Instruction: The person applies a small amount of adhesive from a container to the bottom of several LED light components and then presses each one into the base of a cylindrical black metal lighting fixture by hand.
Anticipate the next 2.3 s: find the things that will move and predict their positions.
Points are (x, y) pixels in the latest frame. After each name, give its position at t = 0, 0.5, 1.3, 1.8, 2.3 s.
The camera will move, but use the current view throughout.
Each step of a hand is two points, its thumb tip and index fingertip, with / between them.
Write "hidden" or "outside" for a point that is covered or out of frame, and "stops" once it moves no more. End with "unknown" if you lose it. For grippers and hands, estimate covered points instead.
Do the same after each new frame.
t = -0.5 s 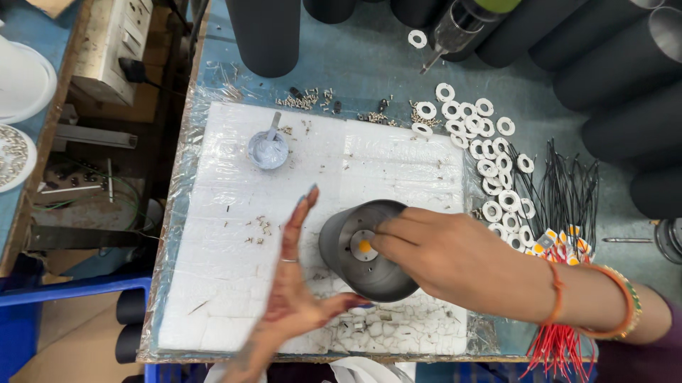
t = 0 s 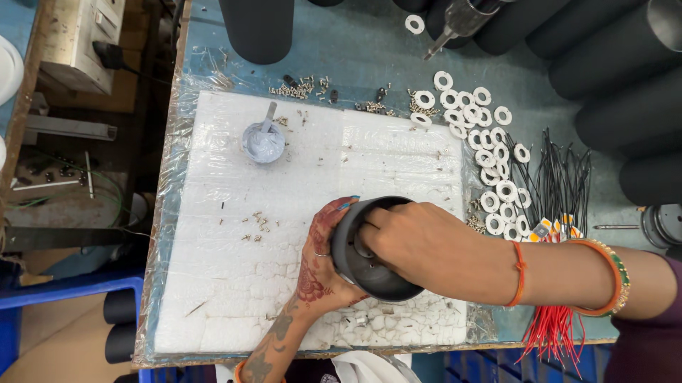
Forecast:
white plastic ring: hidden hidden (377, 245) (486, 203) (443, 245)
right hand: (394, 256)/(383, 241) (391, 256)/(375, 242) (399, 259)/(387, 238) (484, 224)/(497, 185) (450, 278)/(449, 227)

